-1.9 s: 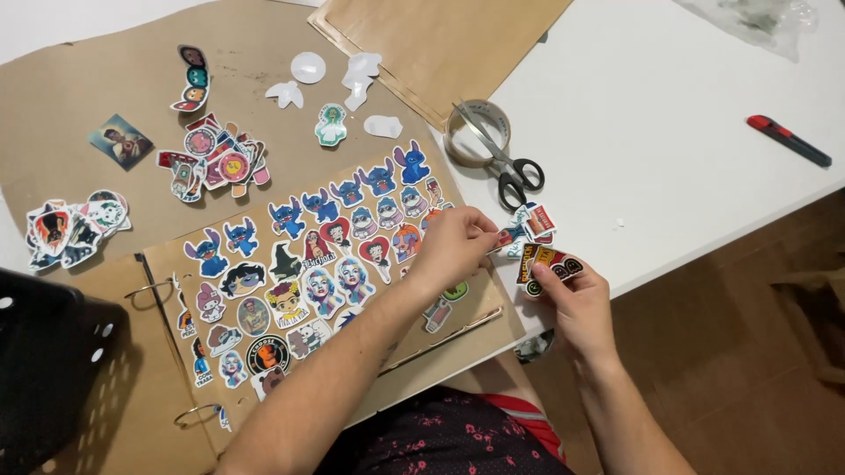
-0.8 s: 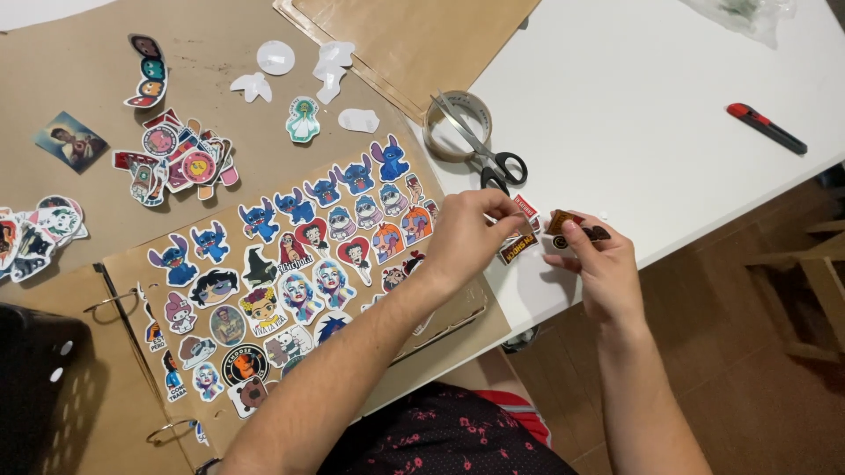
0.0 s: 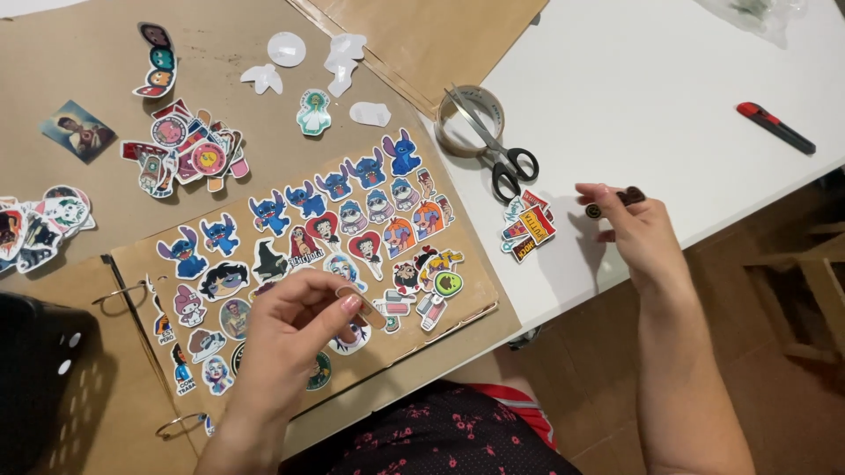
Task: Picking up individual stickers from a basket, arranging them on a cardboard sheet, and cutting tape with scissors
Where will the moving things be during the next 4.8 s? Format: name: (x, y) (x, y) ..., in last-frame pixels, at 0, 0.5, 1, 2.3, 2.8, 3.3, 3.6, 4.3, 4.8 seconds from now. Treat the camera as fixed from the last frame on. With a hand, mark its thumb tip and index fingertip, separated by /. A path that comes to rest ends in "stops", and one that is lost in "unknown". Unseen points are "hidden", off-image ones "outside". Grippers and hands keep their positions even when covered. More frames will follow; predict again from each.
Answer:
black-handled scissors: (496, 146) (496, 146) (496, 146) (496, 146) (476, 112) (453, 126) (520, 242) (603, 148) (470, 345)
black sticker with row of circles: (615, 202) (464, 249) (244, 190) (201, 165) stops
narrow brown sticker: (366, 310) (324, 339) hidden (163, 187) stops
bunch of logo stickers: (527, 222) (527, 222) (527, 222) (527, 222) (527, 222) (527, 222) (527, 222) (558, 147) (564, 158)
left hand: (356, 301)/(357, 294) (306, 342)/(316, 331) (143, 294)/(165, 279) (176, 409)/(164, 370) (166, 468)/(161, 452) outside outside (286, 459)/(283, 452) (293, 445)/(288, 440)
right hand: (596, 186)/(577, 190) (468, 248)/(444, 244) (241, 179)/(229, 164) outside (475, 121)/(486, 121) (466, 153)/(457, 146) (491, 269)/(517, 236) (520, 158)/(601, 114) (472, 329)/(418, 310)

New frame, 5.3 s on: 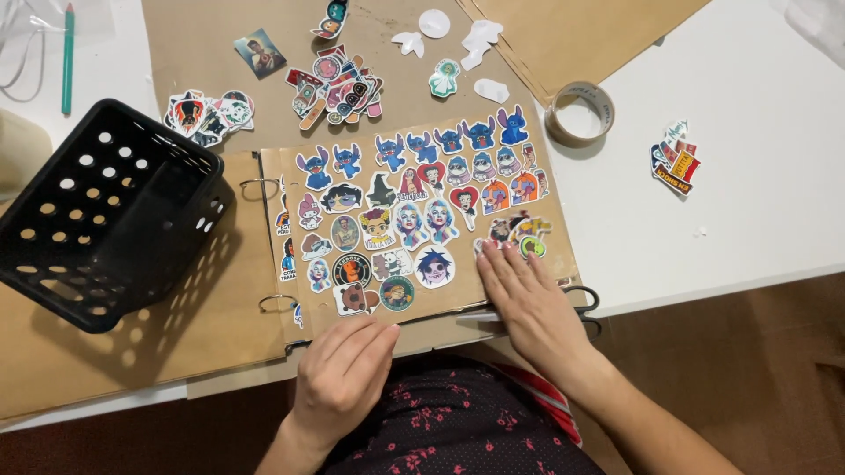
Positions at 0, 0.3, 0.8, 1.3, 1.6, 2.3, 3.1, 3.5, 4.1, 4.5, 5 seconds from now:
black-handled scissors: (535, 314) (584, 294) (592, 251) (529, 270) (395, 274) (406, 274) (417, 273) (542, 262) (653, 175) (582, 123) (563, 397)
brown tape roll: (580, 113) (580, 113) (580, 113) (580, 113) (580, 113) (580, 113) (580, 113) (580, 113) (580, 113) (580, 104) (535, 286)
brown album sheet covered in stickers: (416, 216) (435, 217) stops
bunch of cartoon stickers with avocado: (516, 237) (580, 222) (612, 216) stops
round green portrait sticker: (397, 293) (425, 293) (416, 295) (407, 296) (405, 292) (401, 285) (400, 289) (503, 274) hidden hidden hidden
brown bear sticker: (351, 298) (381, 304) (368, 303) (361, 281) (367, 286) (430, 311) hidden hidden hidden hidden (633, 256)
brown capybara sticker: (371, 300) (401, 304) (388, 307) (370, 310) (363, 312) (363, 312) (373, 300) (461, 287) (503, 283) (543, 280) (615, 275)
left hand: (392, 338)/(394, 330) (392, 341)/(392, 332) (344, 345)/(350, 333) (312, 325)/(293, 289) (297, 339)/(293, 309) (337, 285)/(288, 235) (388, 307)/(381, 299) (459, 284)/(474, 288) (594, 237)/(595, 224) (391, 336)/(383, 323) (412, 323)/(433, 272)
right hand: (517, 299)/(479, 257) (569, 274)/(544, 231) (605, 264)/(594, 212) (527, 280)/(516, 245) (377, 299)/(377, 251) (438, 317)/(428, 287) (412, 302)/(415, 263) (509, 287)/(519, 267) (625, 192)/(644, 170) (581, 136)/(584, 137) (537, 337)/(517, 330)

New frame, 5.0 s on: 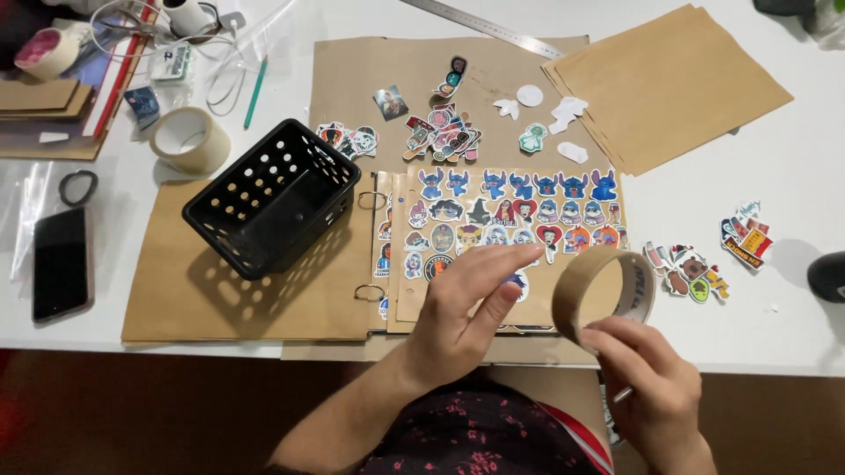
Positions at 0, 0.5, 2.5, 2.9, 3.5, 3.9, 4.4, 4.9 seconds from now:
black-handled scissors: (623, 395) (591, 401) (567, 423) (565, 465) (610, 419) (680, 290) (666, 261) (663, 249)
brown tape roll: (605, 298) (561, 318) (492, 258) (493, 276) (493, 270) (499, 277) (498, 274) (496, 265)
left hand: (514, 289)/(534, 256) (489, 306)/(517, 279) (470, 221)/(484, 238) (488, 204)/(493, 235) (488, 197)/(506, 220) (525, 202)/(547, 220) (531, 183)/(559, 209) (544, 189)/(589, 148)
right hand: (602, 344)/(585, 333) (576, 364)/(546, 348) outside/(528, 412) (518, 448)/outside (591, 460)/(597, 411) (668, 363)/(660, 288) (655, 332)/(654, 266) (655, 318)/(651, 258)

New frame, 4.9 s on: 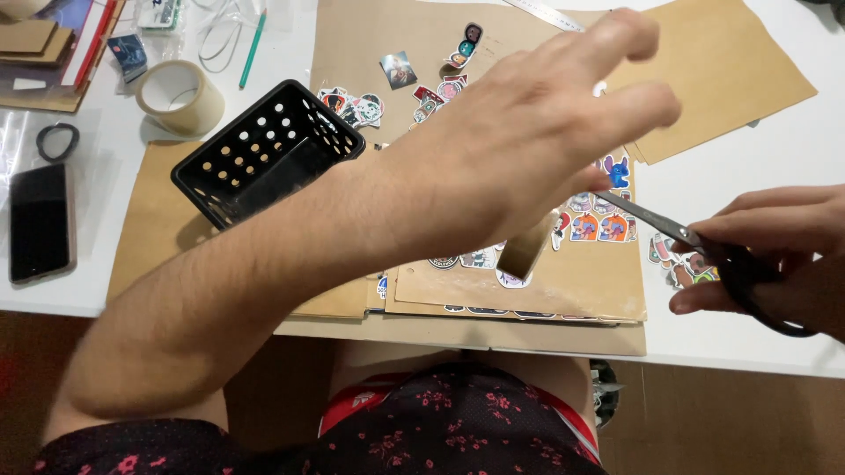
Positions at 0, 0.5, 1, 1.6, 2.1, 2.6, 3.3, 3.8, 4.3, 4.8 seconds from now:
black-handled scissors: (692, 239) (680, 232) (676, 233) (709, 235) (702, 216) (713, 210) (721, 202) (734, 224) (727, 213) (771, 171)
brown tape roll: (526, 245) (533, 232) (533, 227) (530, 217) (548, 204) (548, 209) (548, 208) (557, 209) (574, 199) (653, 140)
thin strip of clear tape: hidden hidden hidden hidden hidden hidden (662, 98) (691, 37) (704, 41) hidden
left hand: (579, 166)/(640, 121) (559, 195)/(630, 102) (546, 193)/(616, 68) (562, 166)/outside (592, 155)/outside (609, 144)/(628, 46) (583, 158)/outside (606, 144)/outside (616, 134)/outside (541, 217)/(517, 23)
right hand: (676, 310)/(677, 248) (668, 299)/(677, 237) (667, 290)/(682, 233) (686, 304)/(703, 234) (677, 289)/(689, 229) (691, 290)/(703, 217) (698, 273)/(722, 207) (704, 297)/(713, 237) (700, 289)/(711, 232) (730, 222)/(769, 197)

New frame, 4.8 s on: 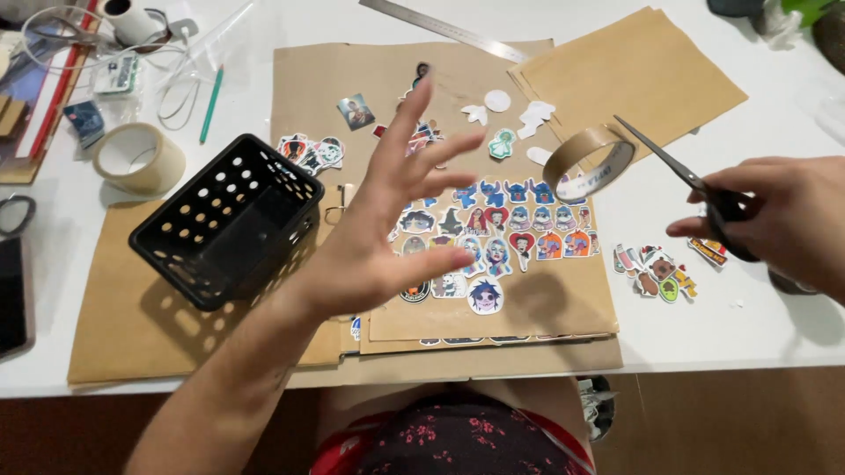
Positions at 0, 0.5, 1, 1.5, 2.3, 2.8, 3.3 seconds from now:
black-handled scissors: (696, 183) (641, 124) (634, 111) (646, 125) stops
brown tape roll: (589, 162) (621, 114) (626, 113) (635, 111) stops
thin strip of clear tape: hidden hidden hidden (496, 282) (500, 283) (474, 301) (472, 302)
left hand: (475, 257)/(422, 87) (456, 334)/(473, 214) (484, 262)/(485, 258) (488, 291)/(484, 286) (430, 289)/(429, 278) (453, 325)/(471, 346) (461, 331)/(470, 347)
right hand: (670, 232)/(701, 206) (619, 161)/(638, 144) (601, 142)/(607, 130) (506, 289)/(502, 274) (507, 278)/(510, 293) (485, 306)/(485, 314) (484, 305)/(486, 314)

